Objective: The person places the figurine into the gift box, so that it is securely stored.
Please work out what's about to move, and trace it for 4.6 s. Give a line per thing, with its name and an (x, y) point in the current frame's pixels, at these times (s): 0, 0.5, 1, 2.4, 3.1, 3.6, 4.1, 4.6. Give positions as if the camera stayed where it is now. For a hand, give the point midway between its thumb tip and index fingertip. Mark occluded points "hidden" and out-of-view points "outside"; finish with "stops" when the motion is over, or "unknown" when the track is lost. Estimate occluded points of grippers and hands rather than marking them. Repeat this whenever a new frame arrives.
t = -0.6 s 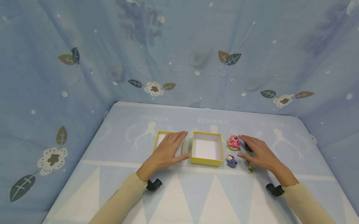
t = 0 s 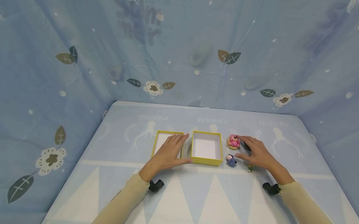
pink bear figurine: (234, 142) (234, 142) (234, 142) (234, 142) (233, 142) (234, 140) (230, 138) (229, 136)
right hand: (235, 147) (235, 146) (234, 144) (233, 144) (234, 143) (233, 141) (230, 140) (228, 139)

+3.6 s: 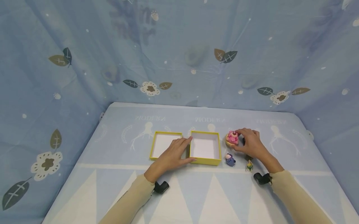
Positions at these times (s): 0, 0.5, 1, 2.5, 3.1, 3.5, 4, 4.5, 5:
pink bear figurine: (232, 139) (228, 137) (227, 136) (204, 139) (203, 141) (203, 142) (202, 142) stops
right hand: (232, 140) (228, 139) (227, 138) (203, 142) (202, 143) (202, 143) (200, 144) stops

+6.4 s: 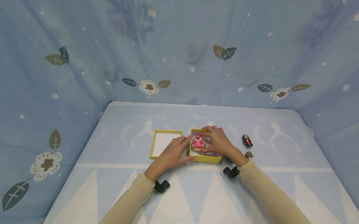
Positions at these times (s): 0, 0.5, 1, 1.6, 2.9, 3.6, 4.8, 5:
right hand: (196, 143) (196, 144) (196, 144) (196, 145) (209, 136) (230, 152) (229, 158) (228, 157)

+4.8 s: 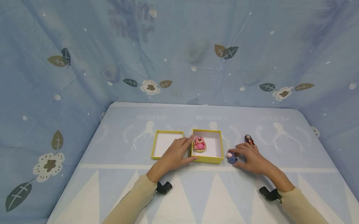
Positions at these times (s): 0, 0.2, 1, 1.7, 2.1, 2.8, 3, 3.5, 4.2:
blue donkey figurine: (232, 159) (232, 159) (232, 158) (233, 155) (232, 152) (230, 149) (230, 149) (227, 148) (223, 147)
right hand: (230, 158) (230, 158) (229, 159) (230, 156) (229, 154) (228, 151) (227, 151) (225, 150) (221, 150)

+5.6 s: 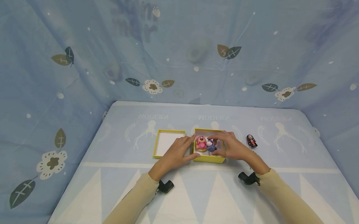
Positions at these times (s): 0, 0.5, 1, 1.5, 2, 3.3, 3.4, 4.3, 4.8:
blue donkey figurine: (211, 146) (209, 145) (209, 145) (208, 146) (204, 148) stops
right hand: (208, 147) (206, 146) (206, 147) (205, 147) (202, 150) stops

